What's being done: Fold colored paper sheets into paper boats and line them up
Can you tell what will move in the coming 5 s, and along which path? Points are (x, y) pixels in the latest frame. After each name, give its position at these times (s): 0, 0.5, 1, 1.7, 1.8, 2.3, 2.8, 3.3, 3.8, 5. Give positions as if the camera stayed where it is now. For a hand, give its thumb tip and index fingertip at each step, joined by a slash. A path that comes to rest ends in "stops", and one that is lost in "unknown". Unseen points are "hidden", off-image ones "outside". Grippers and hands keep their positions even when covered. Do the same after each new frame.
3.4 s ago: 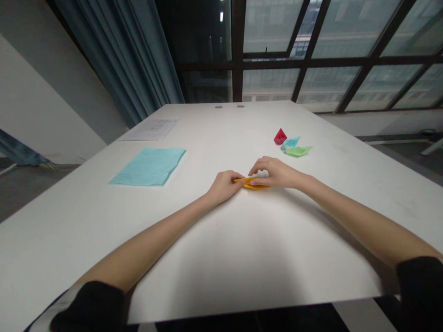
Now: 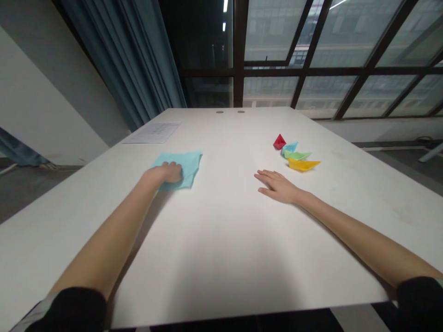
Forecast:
light blue paper sheet: (176, 170) (229, 185) (245, 183) (244, 175) (244, 181) (244, 186) (243, 186) (242, 186) (246, 181) (242, 179)
left hand: (183, 178)/(180, 173) (242, 196)/(236, 187) (224, 176)/(210, 160) (223, 175)/(224, 172) (221, 176)/(224, 173) (231, 181)/(234, 177) (236, 203)/(240, 179) (233, 188)/(236, 161) (238, 193)/(242, 188) (218, 180)/(218, 165)
right hand: (259, 190)/(255, 176) (254, 181)/(253, 177) (266, 172)/(268, 170) (269, 174)/(269, 168) (270, 174)/(269, 170) (265, 174)/(256, 174) (258, 202)/(248, 180) (255, 181)/(251, 173) (265, 165)/(267, 171) (263, 179)/(266, 167)

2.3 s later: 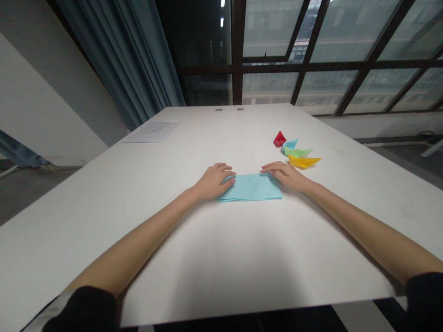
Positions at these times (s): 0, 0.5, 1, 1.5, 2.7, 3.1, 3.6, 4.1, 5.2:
left hand: (234, 181)/(237, 177) (240, 205)/(243, 179) (237, 189)/(239, 161) (242, 194)/(245, 188) (220, 180)/(220, 165) (219, 177)/(222, 174) (238, 186)/(241, 175) (235, 200)/(237, 177) (218, 187)/(220, 176)
right hand: (270, 174)/(260, 174) (263, 203)/(251, 180) (260, 181)/(255, 173) (270, 164)/(271, 170) (268, 179)/(270, 166) (270, 174)/(268, 169) (259, 184)/(249, 173) (264, 203)/(252, 183) (271, 180)/(269, 172)

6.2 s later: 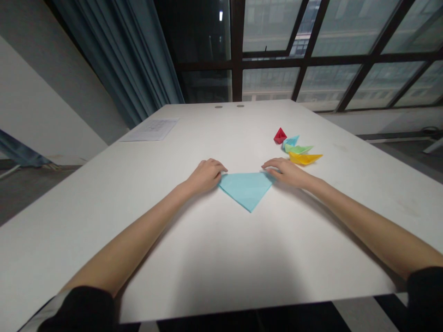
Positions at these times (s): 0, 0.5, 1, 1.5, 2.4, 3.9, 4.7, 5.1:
light blue paper sheet: (248, 188) (245, 186) (243, 188) (246, 179) (243, 191) (249, 189) stops
left hand: (222, 175)/(228, 173) (238, 195)/(233, 171) (233, 195)/(231, 171) (231, 175)/(223, 164) (226, 188)/(246, 186) (211, 177)/(222, 181) (234, 198)/(232, 173) unknown
right hand: (268, 173)/(261, 170) (259, 201)/(250, 174) (260, 193)/(255, 190) (266, 162)/(265, 160) (268, 156)/(262, 162) (279, 172)/(267, 177) (266, 203)/(254, 175) (265, 204)/(251, 187)

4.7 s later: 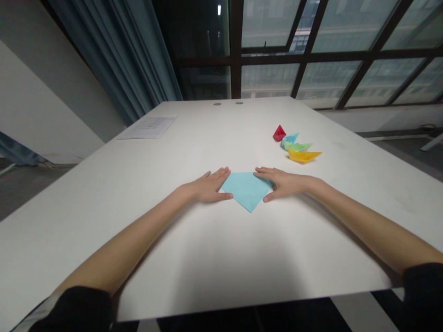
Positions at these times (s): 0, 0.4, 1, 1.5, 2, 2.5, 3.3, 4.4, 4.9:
light blue paper sheet: (246, 187) (246, 189) (245, 189) (251, 175) (247, 166) (246, 166) (248, 172) (243, 183) (243, 176)
right hand: (265, 201)/(252, 173) (263, 202)/(250, 185) (259, 191)/(256, 192) (273, 153)/(273, 156) (266, 163)/(269, 148) (265, 164)/(263, 154) (261, 162)/(258, 160) (254, 172)/(246, 164) (253, 182)/(249, 160)

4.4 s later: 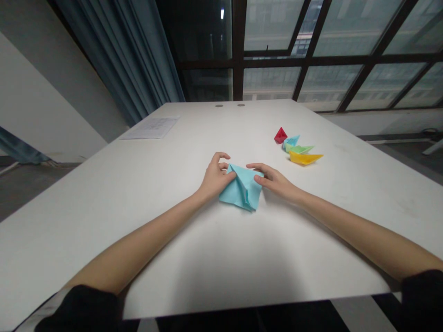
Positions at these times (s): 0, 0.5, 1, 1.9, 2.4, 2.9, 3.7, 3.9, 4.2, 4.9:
light blue paper sheet: (243, 187) (243, 180) (254, 190) (247, 182) (249, 179) (248, 182) (248, 182) (247, 181) (246, 180) (246, 177)
left hand: (234, 175)/(231, 161) (234, 173)/(231, 170) (240, 187)/(243, 177) (234, 182)/(236, 179) (233, 180)/(233, 177) (230, 184)/(237, 186) (231, 185)/(239, 183) (232, 186)/(240, 186) (234, 186)/(240, 186) (233, 183)/(233, 170)
right hand: (254, 176)/(247, 167) (252, 186)/(250, 163) (260, 184)/(255, 167) (260, 180)/(258, 173) (264, 177)/(261, 172) (268, 182)/(257, 186) (257, 187)/(251, 180) (258, 187)/(247, 182) (260, 193)/(250, 196) (255, 191)/(253, 190)

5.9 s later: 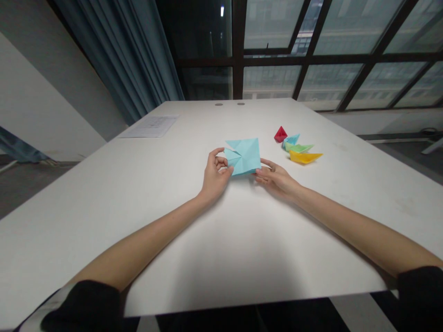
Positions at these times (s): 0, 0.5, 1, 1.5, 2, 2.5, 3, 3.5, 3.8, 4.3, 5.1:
light blue paper sheet: (243, 157) (246, 158) (245, 176) (247, 178) (247, 182) (245, 181) (248, 185) (245, 185) (244, 185) (243, 178) (246, 175)
left hand: (232, 169)/(224, 151) (235, 172)/(226, 152) (230, 171)/(232, 171) (234, 181)/(234, 171) (229, 183)/(236, 183) (233, 180)/(232, 173) (233, 184)/(238, 186) (235, 185)/(240, 184) (240, 183)/(240, 180) (247, 178)/(243, 166) (243, 172)/(239, 161)
right hand: (256, 172)/(257, 159) (260, 166)/(264, 155) (254, 192)/(245, 188) (258, 179)/(256, 169) (268, 177)/(258, 180) (256, 184)/(256, 182) (256, 184)/(246, 175) (260, 191)/(248, 194) (254, 197)/(249, 197) (250, 185)/(245, 181) (253, 178)/(249, 168)

